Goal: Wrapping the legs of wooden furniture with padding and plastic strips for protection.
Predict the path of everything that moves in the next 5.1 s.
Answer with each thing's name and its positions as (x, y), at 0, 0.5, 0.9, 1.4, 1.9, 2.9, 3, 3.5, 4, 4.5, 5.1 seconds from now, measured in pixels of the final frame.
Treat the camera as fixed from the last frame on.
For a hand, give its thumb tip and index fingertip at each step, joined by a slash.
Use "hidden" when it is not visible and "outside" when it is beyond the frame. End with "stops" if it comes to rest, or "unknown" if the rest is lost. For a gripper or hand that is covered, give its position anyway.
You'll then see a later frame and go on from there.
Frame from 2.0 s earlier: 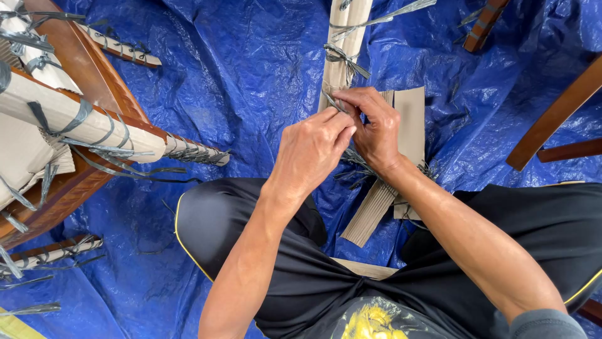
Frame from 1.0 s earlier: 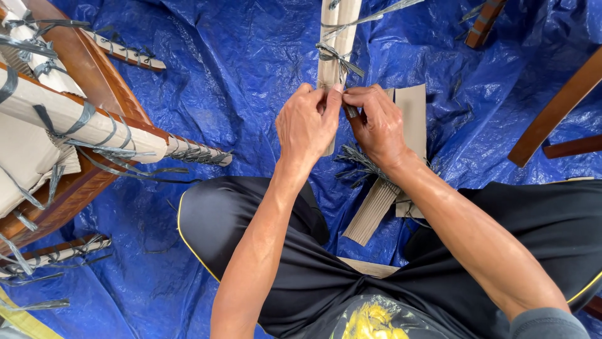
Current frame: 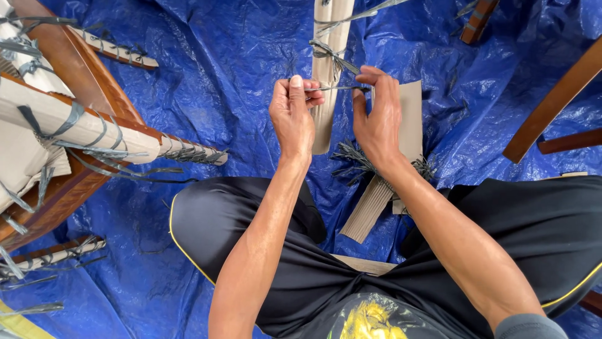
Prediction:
grey plastic strip: (335, 88) (335, 87) (334, 86) (330, 84) (331, 83) (324, 89) (324, 84) (328, 87) (326, 96) (328, 86) (329, 88)
left hand: (296, 77)/(309, 87) (314, 81)/(317, 91) (335, 94)/(335, 83) (328, 89)/(326, 82) (326, 85)/(324, 79) (339, 96)/(329, 95) (332, 91)/(325, 91) (326, 97)/(323, 92) (324, 105)/(324, 86) (325, 90)/(321, 87) (323, 90)/(329, 81)
right hand: (358, 84)/(363, 80) (352, 89)/(355, 88) (337, 89)/(343, 84) (335, 90)/(338, 85) (332, 87)/(339, 86) (334, 87)/(333, 81) (331, 95)/(325, 84) (333, 85)/(336, 87) (335, 93)/(338, 92) (334, 89)/(338, 82) (335, 87)/(338, 88)

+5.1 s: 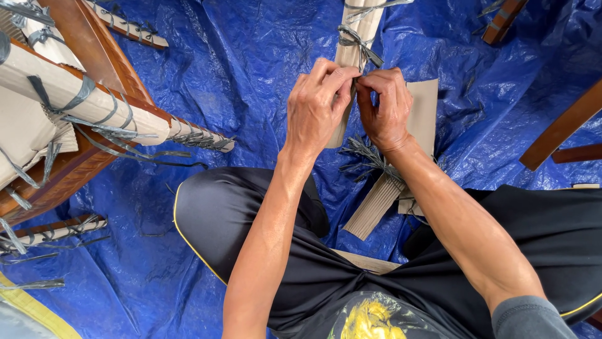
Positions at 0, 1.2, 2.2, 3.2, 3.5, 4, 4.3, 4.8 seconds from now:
bundle of grey plastic strips: (384, 166) (384, 166) (424, 130) (445, 142) (453, 142) (430, 141) (434, 134) (444, 128)
left hand: (349, 82)/(357, 72) (341, 76)/(341, 71) (372, 93)/(379, 79) (438, 150)/(426, 144) (439, 160)/(421, 157) (420, 135)/(409, 136) (408, 114)/(403, 112) (394, 91)/(407, 77)
right hand: (359, 79)/(364, 81) (370, 83)/(381, 78) (438, 133)/(428, 126) (453, 136)/(439, 142) (468, 117)/(450, 129) (447, 136)/(430, 128) (435, 137)/(425, 137) (451, 137)/(440, 126)

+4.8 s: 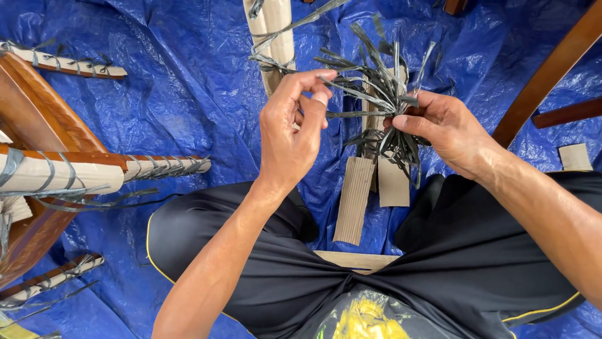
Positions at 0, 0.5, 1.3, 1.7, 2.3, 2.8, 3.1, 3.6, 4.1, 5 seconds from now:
bundle of grey plastic strips: (390, 115) (389, 117) (371, 133) (380, 138) (377, 165) stops
grey plastic strip: (353, 92) (354, 99) (250, 68) (167, 46) (327, 121) (316, 92) (280, 95) (314, 112) (285, 113) (296, 122)
left hand: (323, 91)/(333, 75) (342, 97)/(349, 96) (186, 36)/(200, 44) (12, 45)/(37, 35) (316, 101)/(316, 104) (259, 92)/(270, 74) (269, 102)/(271, 97) (274, 130)/(270, 133) (293, 151)/(287, 154) (281, 118)/(280, 116)
right hand: (399, 123)/(388, 113) (394, 125)/(389, 124) (388, 147)/(383, 140) (395, 147)/(398, 141) (352, 149)/(336, 143) (313, 96)/(309, 97) (310, 92)/(314, 103) (328, 119)/(315, 110) (290, 125)/(289, 117) (296, 123)/(285, 115)

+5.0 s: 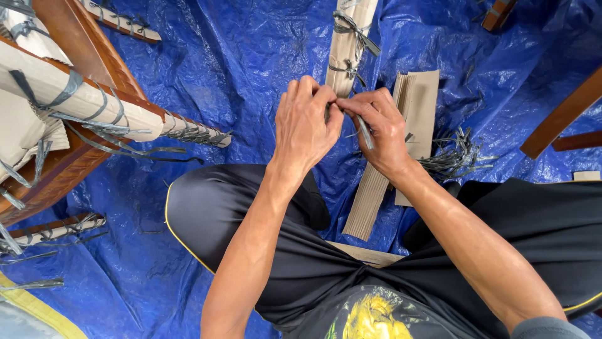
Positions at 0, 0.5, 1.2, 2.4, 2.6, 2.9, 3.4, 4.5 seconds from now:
grey plastic strip: (350, 111) (353, 102) (346, 91) (378, 100) (374, 93) (363, 94) (357, 89) (343, 96)
left hand: (336, 105)/(334, 103) (341, 99)/(345, 106) (292, 83)/(294, 85) (367, 101)/(367, 95) (363, 103)/(366, 91) (342, 103)/(345, 92) (344, 104)/(343, 95) (342, 112)/(335, 99)
right hand: (349, 112)/(341, 102) (352, 104)/(363, 105) (375, 84)/(368, 95) (346, 116)/(349, 111) (348, 108)/(353, 104) (354, 95)/(352, 93) (349, 103)/(352, 92) (347, 102)/(351, 90)

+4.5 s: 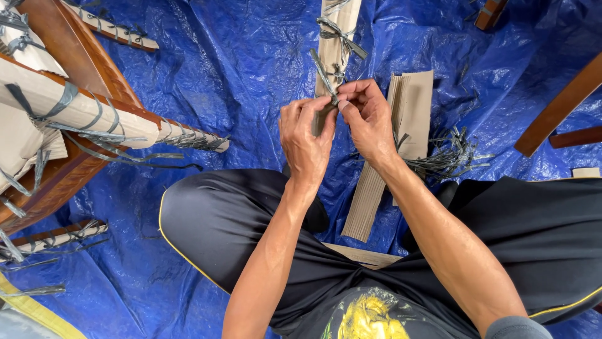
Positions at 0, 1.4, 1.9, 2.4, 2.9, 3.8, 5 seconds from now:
bundle of grey plastic strips: (420, 165) (420, 165) (420, 165) (393, 151) (427, 115) (464, 112) (447, 120)
grey plastic strip: hidden hidden hidden hidden hidden (432, 86) (443, 71)
left hand: (336, 112)/(328, 100) (326, 118)/(324, 110) (319, 115)/(316, 107) (323, 106)/(320, 92) (372, 89)/(378, 82) (416, 87)/(430, 68) (429, 50)/(422, 47)
right hand: (342, 101)/(345, 90) (350, 89)/(352, 97) (395, 63)/(392, 71) (388, 164)/(394, 151) (432, 137)/(439, 126) (451, 144)/(451, 127) (453, 140)/(449, 128)

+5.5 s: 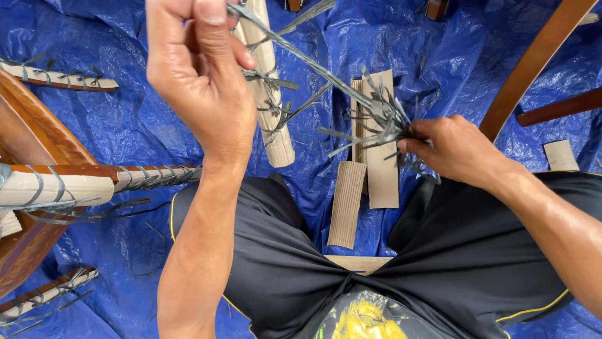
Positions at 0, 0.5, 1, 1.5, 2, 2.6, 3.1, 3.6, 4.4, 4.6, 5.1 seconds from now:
bundle of grey plastic strips: (395, 130) (366, 160) stops
grey plastic strip: (306, 59) (303, 78) (361, 48) (292, 107) (282, 106) (292, 109) (286, 142) (285, 160) (290, 145) (297, 144) (291, 126)
left hand: (219, 3)/(235, 27) (235, 29)/(248, 49) (243, 23)/(240, 21) (263, 114)/(271, 102) (264, 114)/(270, 95) (251, 123)/(254, 123) (281, 152)/(282, 152) (296, 184)/(296, 183) (284, 144)/(284, 147) (288, 132)/(291, 143) (257, 136)/(265, 136)
right hand: (401, 145)/(407, 138) (377, 142)/(374, 106) (375, 97)/(361, 105) (304, 109)/(310, 114) (296, 105)/(293, 106) (307, 114)/(308, 109) (304, 138)/(295, 131) (296, 151)/(291, 141) (303, 145)/(291, 138) (300, 147)/(297, 142) (315, 112)/(320, 119)

